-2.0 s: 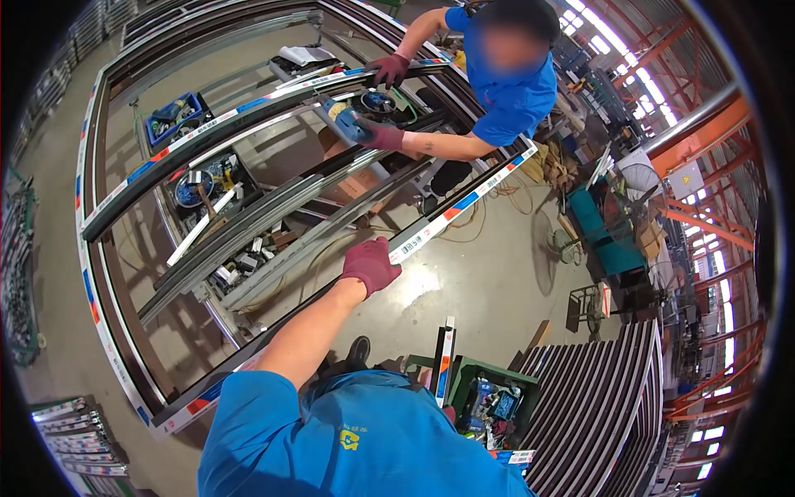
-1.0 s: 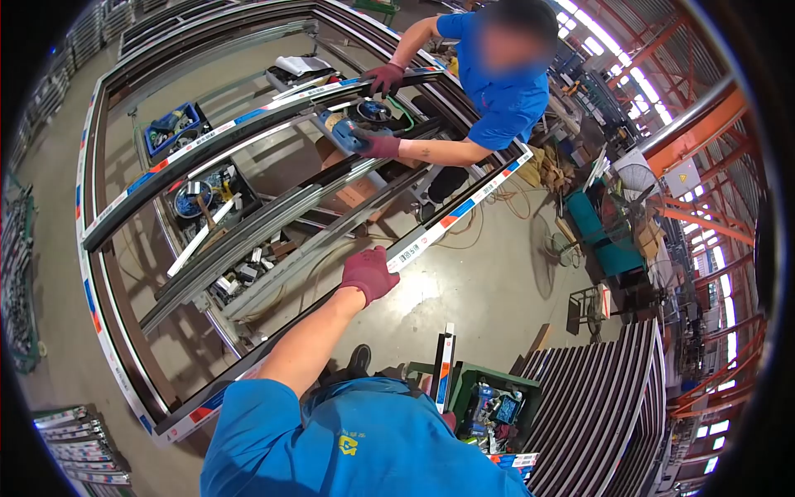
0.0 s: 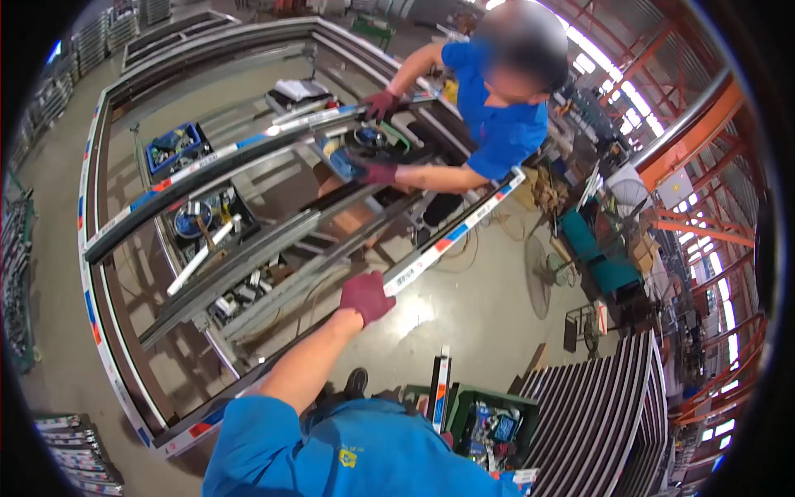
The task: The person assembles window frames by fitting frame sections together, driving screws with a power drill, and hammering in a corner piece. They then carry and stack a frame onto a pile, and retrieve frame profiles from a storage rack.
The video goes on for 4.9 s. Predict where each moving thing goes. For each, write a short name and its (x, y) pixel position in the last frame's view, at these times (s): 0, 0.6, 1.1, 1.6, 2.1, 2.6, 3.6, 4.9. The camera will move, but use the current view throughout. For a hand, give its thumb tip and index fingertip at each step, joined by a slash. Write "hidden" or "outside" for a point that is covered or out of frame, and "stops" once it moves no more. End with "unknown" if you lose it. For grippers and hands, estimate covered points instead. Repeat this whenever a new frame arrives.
short aluminium crossbar with printed tape: (440, 394) (440, 393) (456, 381) (481, 321) (466, 229) (396, 167) (363, 167) (366, 166)
right hand: (428, 421)/(439, 428) (430, 424)/(441, 431) (437, 422)/(451, 422) (467, 380)/(490, 363) (485, 286)/(494, 264) (412, 182)/(409, 182) (380, 189)/(377, 183) (383, 183)/(377, 182)

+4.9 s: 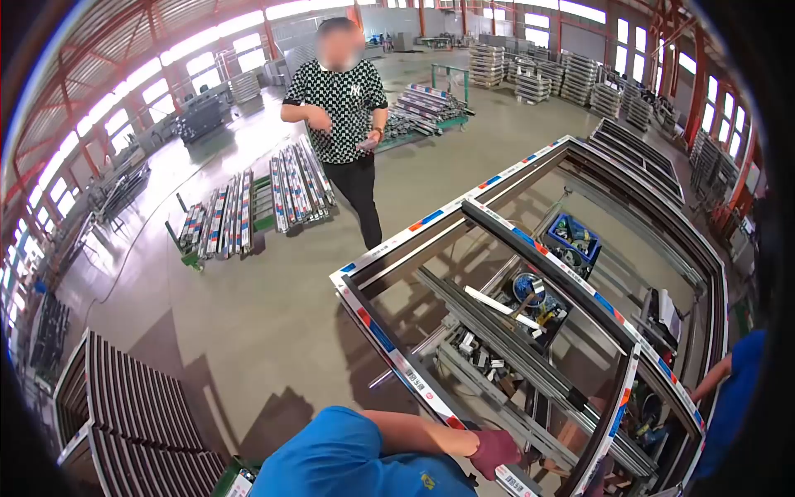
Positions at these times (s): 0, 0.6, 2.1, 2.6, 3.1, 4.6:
short aluminium crossbar with printed tape: (617, 416) (616, 419) (597, 434) (599, 419) (596, 416) (585, 425)
right hand: (605, 439)/(605, 435) (614, 437)/(611, 432) (610, 472)/(599, 466) (614, 474)/(597, 468) (604, 456)/(589, 455) (580, 425)/(582, 435)

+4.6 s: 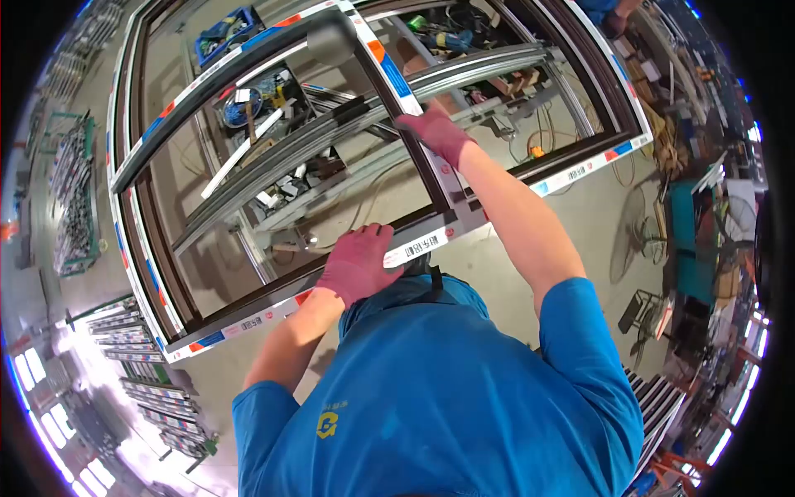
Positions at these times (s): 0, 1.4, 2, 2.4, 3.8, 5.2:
short aluminium crossbar with printed tape: (407, 106) (417, 119) (405, 105) stops
blue cordless drill: hidden (503, 399) (496, 382) (486, 434) (510, 447) (519, 338)
left hand: (399, 270)/(387, 235) (451, 251)/(469, 230) (497, 360)/(508, 360) (519, 404)/(526, 404) (546, 413)/(550, 412) (475, 285)/(490, 273)
right hand: (397, 120)/(420, 115) (458, 389)/(460, 385) (483, 384)/(493, 389) (480, 432)/(484, 431) (502, 442)/(514, 439) (491, 341)/(506, 332)

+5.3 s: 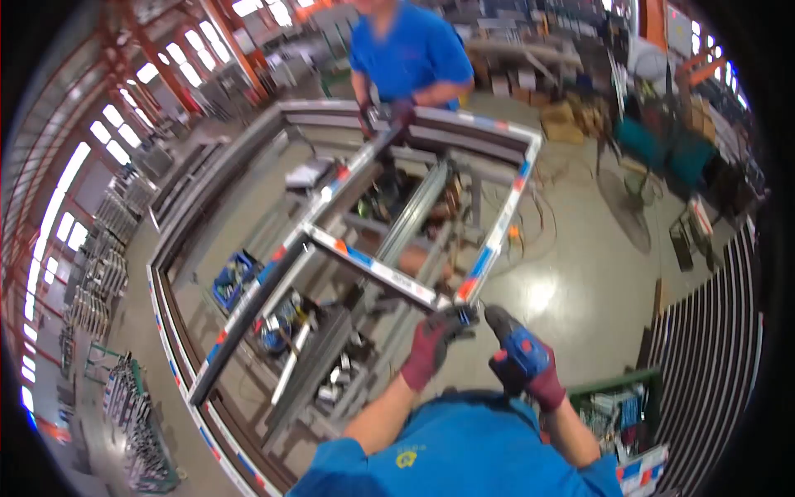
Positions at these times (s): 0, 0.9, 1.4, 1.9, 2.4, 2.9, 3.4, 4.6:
blue cordless drill: (520, 347) (516, 361) (522, 351) (535, 363) (515, 361) (510, 354) (498, 352) (499, 335)
long blue screw: hidden (478, 313) (488, 304) (492, 316) (474, 325) (472, 319) (461, 319) hidden
left hand: (453, 316)/(465, 306) (471, 302)/(469, 295) (484, 305)/(484, 298) (456, 288)/(452, 277) (465, 297)/(448, 297) (466, 298)/(450, 300) (458, 298)/(447, 293) (453, 308)/(438, 296)
right hand: (502, 355)/(503, 341) (513, 372)/(514, 345) (508, 372)/(509, 355) (523, 381)/(527, 365) (513, 377)/(514, 361) (507, 371)/(501, 360) (497, 366)/(496, 355) (499, 344)/(495, 328)

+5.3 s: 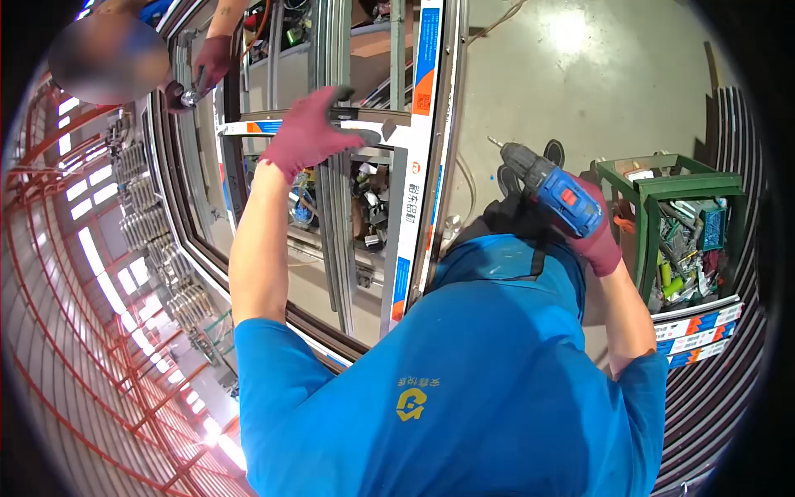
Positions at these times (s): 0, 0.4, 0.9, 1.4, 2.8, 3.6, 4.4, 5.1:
short aluminium crossbar with printed tape: (304, 129) (304, 129) (304, 129) (304, 129) (307, 129) (306, 130) (291, 119) (291, 119)
blue cordless drill: (556, 193) (520, 233) (500, 233) (556, 205) (531, 157) (515, 157) (695, 240) (672, 229)
long blue screw: hidden (418, 173) (409, 169) (462, 145) (444, 137) hidden hidden hidden
left hand: (363, 128)/(352, 89) (369, 156)/(377, 128) (389, 167)/(393, 138) (492, 174)/(483, 140) (445, 87)/(414, 91) (440, 91)/(420, 83) (436, 86)/(417, 78) (390, 311)/(384, 300)
right hand: (550, 219)/(543, 180) (512, 254)/(505, 210) (490, 252)/(483, 215) (542, 234)/(551, 203) (533, 186)/(526, 158) (519, 179)/(503, 151) (676, 261)/(701, 244) (672, 234)/(690, 216)

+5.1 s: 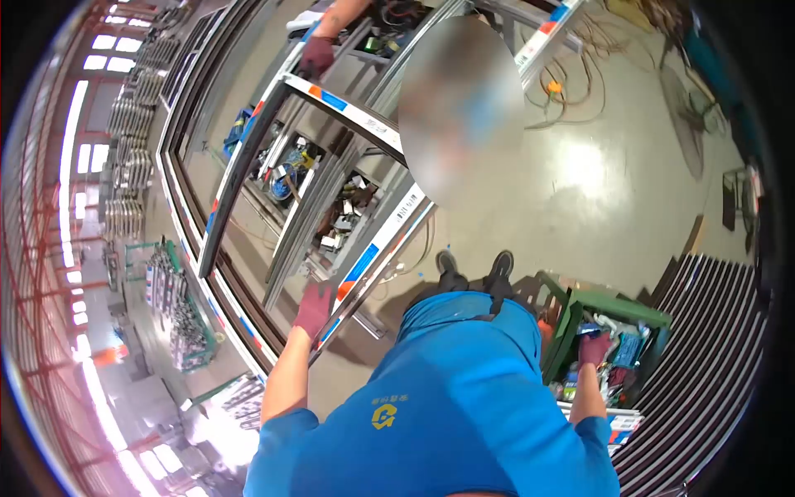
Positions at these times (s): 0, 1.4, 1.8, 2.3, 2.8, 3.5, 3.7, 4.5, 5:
long dark grey strip: hidden (309, 282) (279, 287) (296, 300) (273, 284) (263, 292) (272, 291) (309, 249) (360, 191)
long dark grey strip: (236, 174) (236, 174) (236, 174) (264, 218) (279, 213) (291, 282) (296, 289) (329, 248) (367, 193)
left hand: (330, 293)/(329, 283) (293, 312)/(288, 305) (266, 337)/(254, 330) (288, 345)/(273, 337) (261, 320)/(245, 313) (256, 320)/(239, 306) (262, 325)/(239, 308) (307, 275)/(294, 256) (376, 180)/(365, 177)
right hand: (587, 336)/(609, 327) (319, 258)/(321, 243) (284, 256)/(287, 239) (239, 210)/(223, 195) (251, 219)/(248, 206) (273, 283)/(257, 262) (277, 287)/(260, 266) (322, 242)/(305, 222) (346, 219)/(344, 196)

